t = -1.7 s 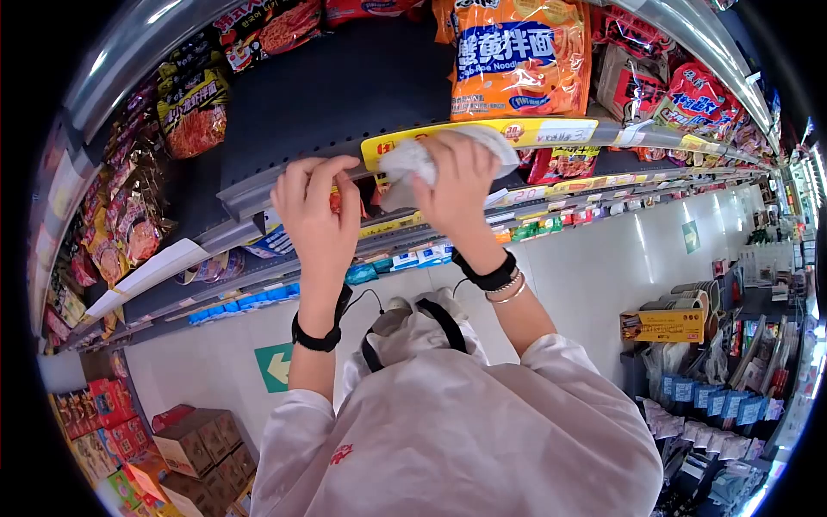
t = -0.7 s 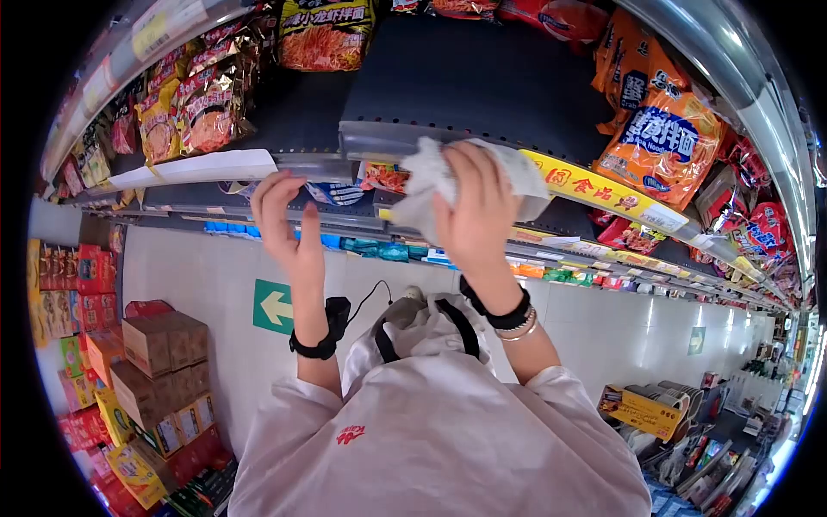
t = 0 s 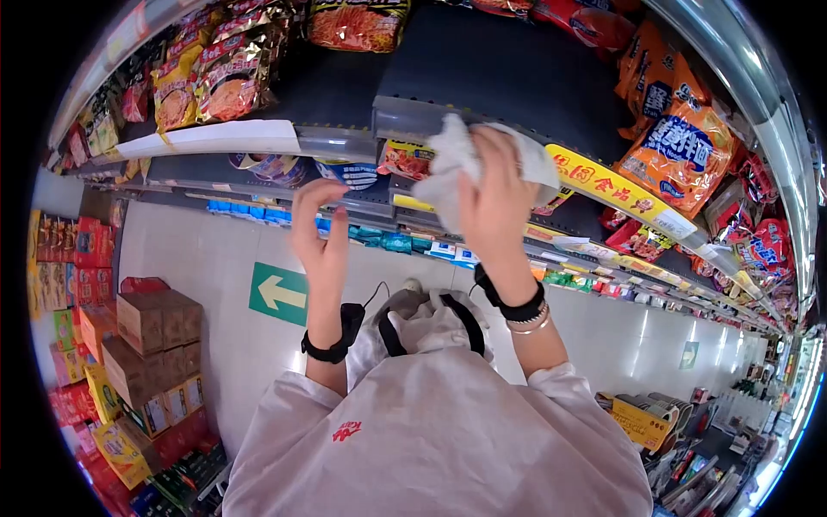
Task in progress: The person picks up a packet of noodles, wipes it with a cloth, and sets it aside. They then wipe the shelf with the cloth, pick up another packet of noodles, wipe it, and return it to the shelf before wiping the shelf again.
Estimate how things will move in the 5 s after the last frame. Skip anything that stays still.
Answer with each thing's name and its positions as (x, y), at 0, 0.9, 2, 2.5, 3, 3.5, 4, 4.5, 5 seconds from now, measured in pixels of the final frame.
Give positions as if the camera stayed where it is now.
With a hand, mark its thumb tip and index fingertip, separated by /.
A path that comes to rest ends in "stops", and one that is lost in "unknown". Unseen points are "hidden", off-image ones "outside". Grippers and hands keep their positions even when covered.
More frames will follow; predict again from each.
light grey cleaning cloth: (481, 171) (420, 153) (511, 227) (461, 282) (437, 260) (444, 281) (470, 194) (511, 113) (541, 109)
left hand: (340, 205)/(339, 188) (347, 232)/(352, 225) (463, 260)/(462, 220) (457, 308)/(469, 271) (381, 253)/(394, 227) (382, 287)/(382, 257) (363, 149)/(351, 115) (482, 35)/outside (572, 173)/(589, 130)
right hand: (458, 174)/(473, 133) (401, 181)/(386, 123) (519, 231)/(541, 196) (491, 243)/(473, 219) (484, 243)/(473, 232) (494, 261)/(491, 252) (585, 199)/(590, 186) (611, 129)/(628, 93) (607, 184)/(615, 168)

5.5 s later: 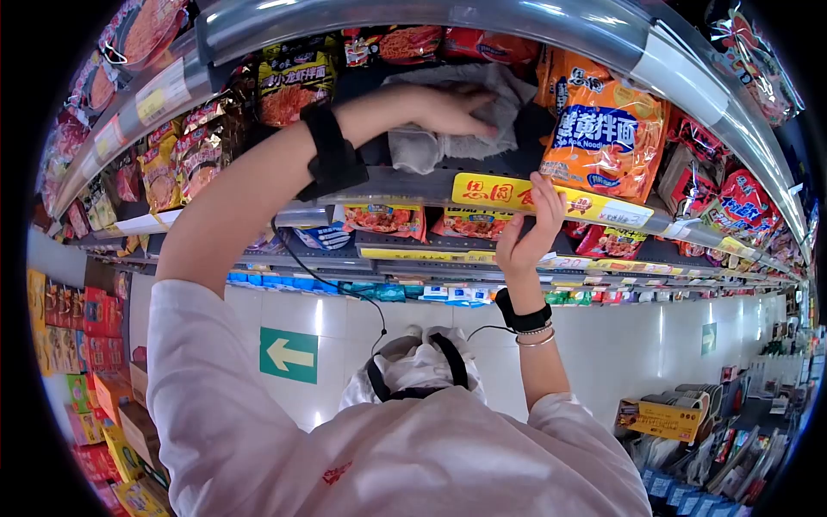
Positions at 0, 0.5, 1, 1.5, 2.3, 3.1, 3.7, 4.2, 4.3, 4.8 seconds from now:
light grey cleaning cloth: (455, 116) (414, 110) (370, 138) (453, 144) (358, 142) (457, 119) (475, 282) (494, 291) (484, 291) (458, 293)
left hand: (495, 134)/(491, 91) (440, 137)/(435, 86) (343, 175)/(339, 155) (449, 188)/(464, 153) (337, 178)/(338, 150) (419, 145)/(411, 127) (460, 279)/(456, 236) (402, 300)/(412, 279) (397, 300)/(404, 281) (430, 330)/(432, 274)
right hand: (520, 209)/(532, 186) (522, 209)/(525, 186) (520, 208)/(522, 185) (516, 204)/(520, 185) (515, 205)/(516, 185) (511, 214)/(509, 190) (497, 275)/(491, 244) (550, 265)/(556, 239) (546, 264)/(551, 240) (503, 276)/(494, 253)

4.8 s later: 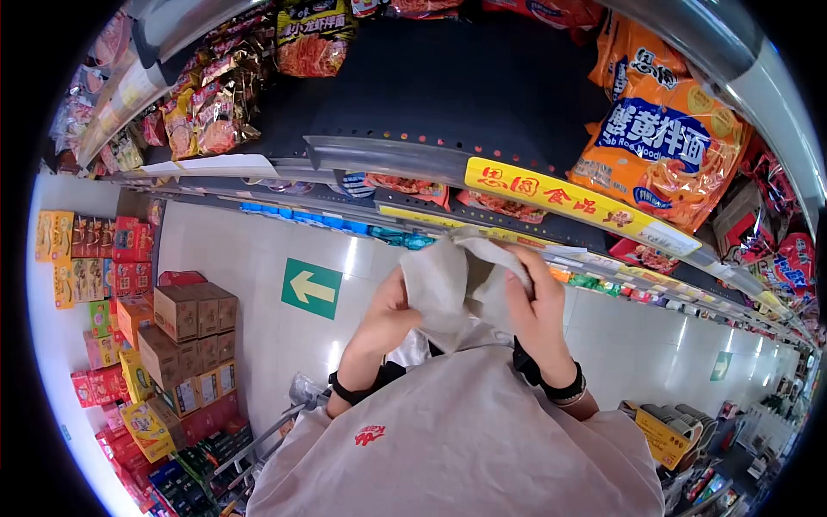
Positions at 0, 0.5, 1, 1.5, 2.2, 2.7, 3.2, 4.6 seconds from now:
light grey cleaning cloth: (459, 284) (460, 265) (449, 277) (458, 274) (458, 274) (465, 256) (458, 263) (495, 275)
left hand: (424, 315)/(437, 256) (434, 263)/(445, 254) (422, 270)/(430, 256) (438, 266)/(453, 249) (447, 275)/(452, 248) (473, 290)/(472, 245) (437, 278)/(444, 239) (469, 299)/(474, 270)
right hand: (511, 278)/(506, 250) (444, 329)/(433, 295) (486, 290)/(505, 236) (472, 312)/(483, 242) (456, 317)/(472, 240) (497, 306)/(492, 231) (510, 264)/(499, 241) (507, 275)/(512, 292)

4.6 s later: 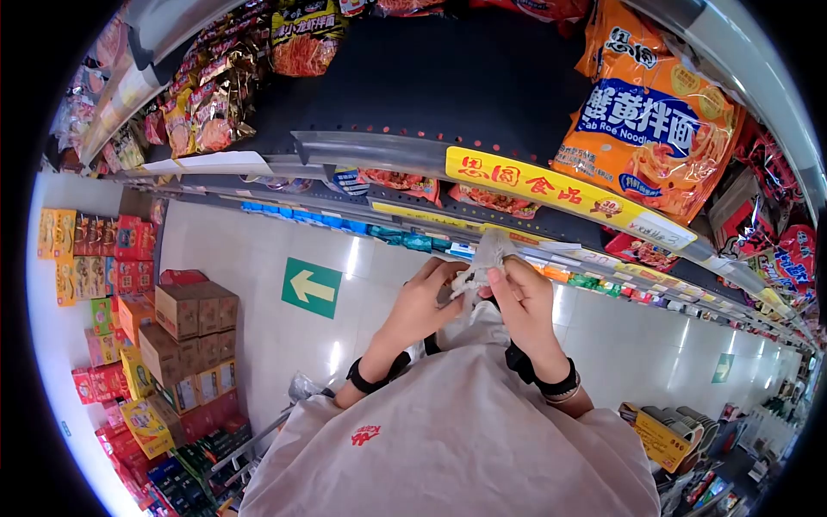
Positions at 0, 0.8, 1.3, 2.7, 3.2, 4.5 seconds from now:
light grey cleaning cloth: (482, 269) (472, 266) (479, 276) (457, 309) (559, 435) (474, 317)
left hand: (457, 294)/(462, 264) (460, 276)/(459, 259) (475, 302)/(482, 281) (441, 316)/(443, 299) (559, 464)/(599, 428) (502, 342)/(508, 314)
right hand: (492, 268)/(498, 285) (483, 273)/(468, 277) (480, 282)/(469, 276) outside/(603, 465) outside/(560, 475) (496, 356)/(492, 353)

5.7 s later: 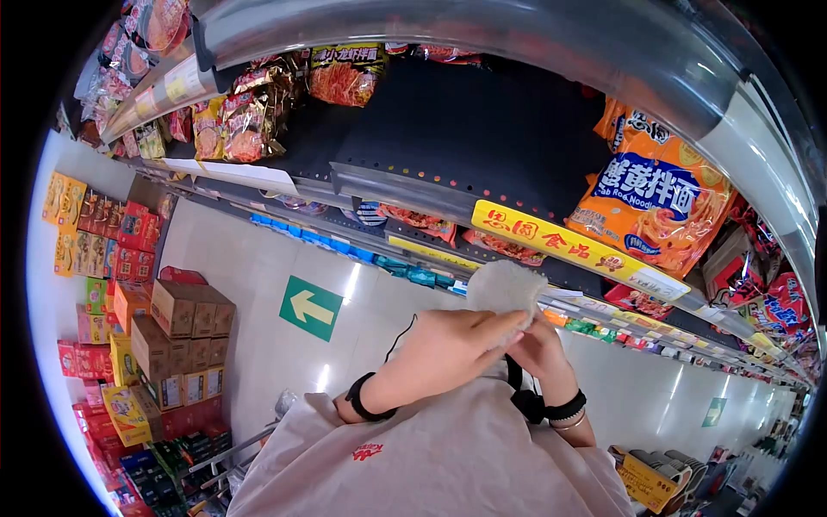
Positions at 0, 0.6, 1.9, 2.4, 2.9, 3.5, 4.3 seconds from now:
light grey cleaning cloth: (504, 297) (514, 327) (557, 339) (567, 347) (564, 346) (495, 342) (380, 299)
black spicy chicken noodle packet: (439, 54) (439, 54) hidden (429, 58) (430, 157) (436, 273) (371, 259)
left hand: (505, 340)/(523, 312) (510, 348)/(524, 318) (354, 16)/(358, 7) (370, 10)/(372, 13) (345, 166)/(349, 119) (397, 287)/(402, 267) (344, 307)/(349, 273)
right hand: (525, 321)/(500, 293) (521, 319)/(509, 281) (538, 319)/(545, 283) (540, 339)/(557, 304) (547, 333)/(565, 310) (459, 387)/(470, 385) (327, 337)/(327, 289)

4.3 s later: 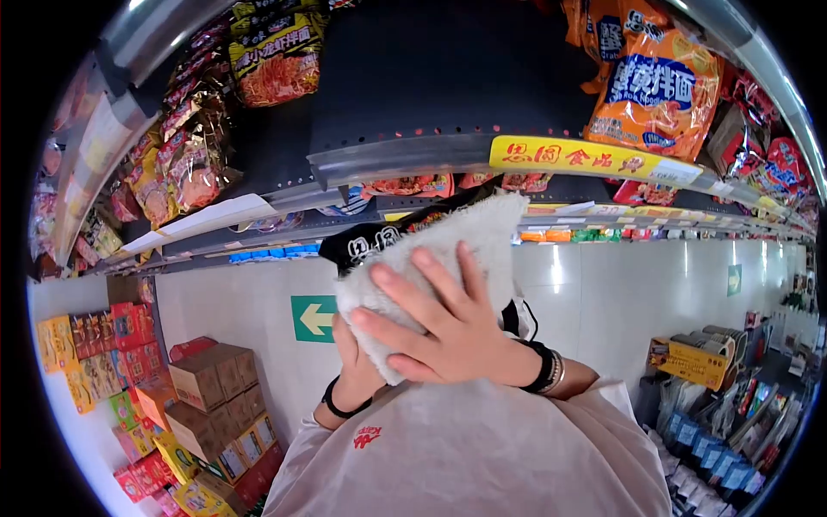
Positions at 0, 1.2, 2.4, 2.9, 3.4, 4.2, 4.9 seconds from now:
light grey cleaning cloth: (433, 284) (387, 305) (519, 292) (407, 310) (448, 295) (545, 322) (545, 293)
black spicy chicken noodle packet: (394, 246) (389, 254) (379, 283) (390, 259) (417, 329) (471, 354) (433, 346)
left hand: (390, 310)/(376, 270) (345, 318)/(335, 292) (287, 279)/(316, 261) (354, 326)/(361, 290) (400, 352)/(401, 322) (441, 376)/(442, 343) (410, 372)/(397, 331)
right hand: (392, 353)/(368, 300) (368, 355)/(342, 301) (555, 228)/(538, 183) (378, 347)/(361, 306) (450, 286)/(438, 238) (544, 334)/(537, 281) (538, 369)/(515, 283)

